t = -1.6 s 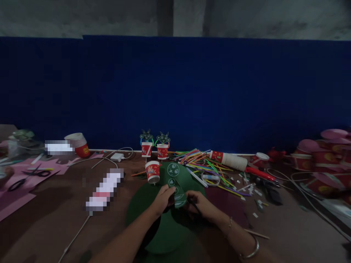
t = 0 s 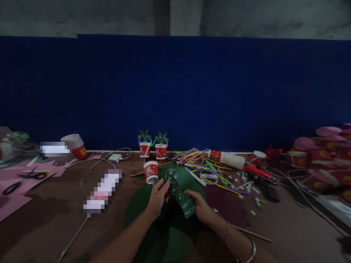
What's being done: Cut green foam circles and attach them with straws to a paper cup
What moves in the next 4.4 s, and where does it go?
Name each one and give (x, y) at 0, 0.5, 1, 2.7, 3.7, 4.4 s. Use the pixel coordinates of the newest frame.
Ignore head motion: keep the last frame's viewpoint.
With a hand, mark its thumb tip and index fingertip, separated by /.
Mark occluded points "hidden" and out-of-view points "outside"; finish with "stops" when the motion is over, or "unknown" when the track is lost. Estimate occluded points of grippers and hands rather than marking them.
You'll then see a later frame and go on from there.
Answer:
green foam piece with white drawings: (177, 193) (182, 191) (184, 191) (185, 189) (184, 190) (181, 194)
black scissors: hidden hidden (191, 205) (189, 200) (189, 190) (187, 187)
right hand: (180, 207)/(181, 203) (180, 200)/(184, 203) (182, 199)/(188, 211) (180, 197)/(187, 215) (185, 196)/(188, 198) (184, 193)/(186, 193)

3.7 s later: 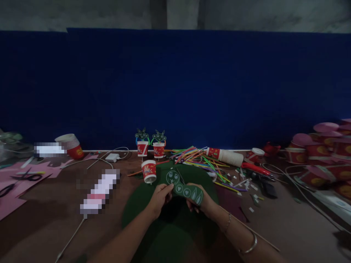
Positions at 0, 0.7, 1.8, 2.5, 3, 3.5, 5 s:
green foam piece with white drawings: (183, 189) (180, 193) (172, 176) (168, 171) stops
black scissors: (187, 188) (186, 186) (191, 175) (191, 174) (181, 179) stops
left hand: (175, 184)/(170, 194) (174, 185)/(166, 193) (167, 174)/(163, 184) (178, 175)/(176, 174) (172, 171)/(172, 182) (174, 171)/(174, 182) (175, 170)/(176, 182)
right hand: (183, 195)/(186, 197) (183, 192)/(184, 191) (185, 182)/(185, 175) (182, 174)/(186, 170) (176, 181)/(177, 183) stops

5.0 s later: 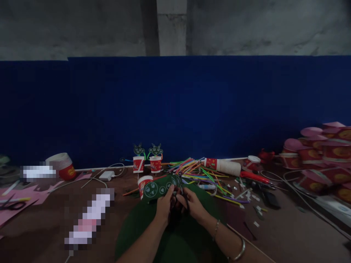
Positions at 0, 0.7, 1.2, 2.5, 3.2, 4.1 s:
green foam piece with white drawings: (164, 188) (173, 186) stops
black scissors: (183, 194) (192, 193) stops
left hand: (174, 186)/(175, 199) (183, 186)/(185, 197) (182, 185)/(184, 196) (182, 185)/(183, 199) (182, 184)/(183, 199) (183, 183)/(184, 196)
right hand: (176, 197)/(178, 197) (186, 199)/(188, 197) (186, 196)/(187, 196) stops

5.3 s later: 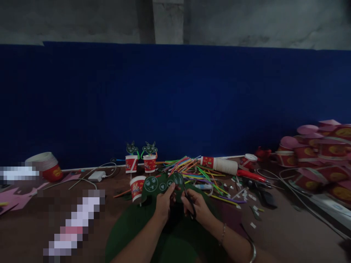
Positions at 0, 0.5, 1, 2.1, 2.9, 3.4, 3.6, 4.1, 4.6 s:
green foam piece with white drawings: (165, 184) (163, 183) (163, 181) (160, 178) (185, 175) (173, 165) (173, 165) (180, 176) (178, 178)
black scissors: (186, 194) (186, 195) (185, 195) (185, 197) (196, 191) (188, 196) (184, 199) (183, 197) (181, 203)
left hand: (174, 184)/(178, 189) (173, 183)/(177, 189) (171, 182)/(175, 190) (168, 181)/(169, 190) (186, 194)/(184, 195) (173, 182)/(170, 186) stops
right hand: (181, 199)/(183, 200) (180, 199)/(182, 201) (179, 200)/(182, 202) (178, 202)/(181, 203) (188, 188)/(191, 191) (181, 199)/(182, 201) (177, 206)/(180, 207) (177, 205)/(181, 206) (176, 209)/(180, 209)

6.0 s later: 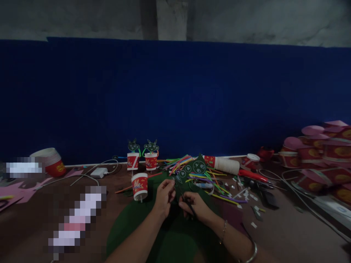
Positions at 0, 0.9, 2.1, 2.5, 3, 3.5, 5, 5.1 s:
green foam piece with white drawings: (189, 170) (189, 170) (189, 171) (190, 171) (191, 171) (190, 171) (192, 177) (191, 180)

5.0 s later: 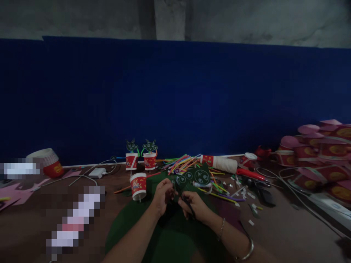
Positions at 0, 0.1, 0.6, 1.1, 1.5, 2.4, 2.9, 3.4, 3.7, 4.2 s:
green foam piece with white drawings: (190, 177) (190, 179) (186, 183) (187, 184) (192, 181) (187, 179) (182, 175) (172, 180) (169, 182) (167, 182)
black scissors: (182, 196) (182, 196) (182, 197) (185, 197) (192, 194) (192, 193) (195, 190) (196, 188) (195, 189) (186, 195)
left hand: (174, 184)/(169, 186) (173, 185)/(169, 186) (174, 185)/(170, 186) (174, 185)/(171, 186) (179, 197)/(176, 193) (181, 195)/(183, 196) (182, 189)/(180, 192) (181, 189)/(180, 192) (177, 184)/(173, 198) (177, 183)/(177, 193)
right hand: (176, 202)/(181, 205) (176, 202)/(181, 205) (177, 203)/(181, 205) (181, 200)/(182, 199) (187, 192)/(188, 192) (186, 196)/(185, 192) (188, 193)/(189, 186) (189, 190)/(191, 184) (187, 190)/(188, 186) (179, 200)/(181, 201)

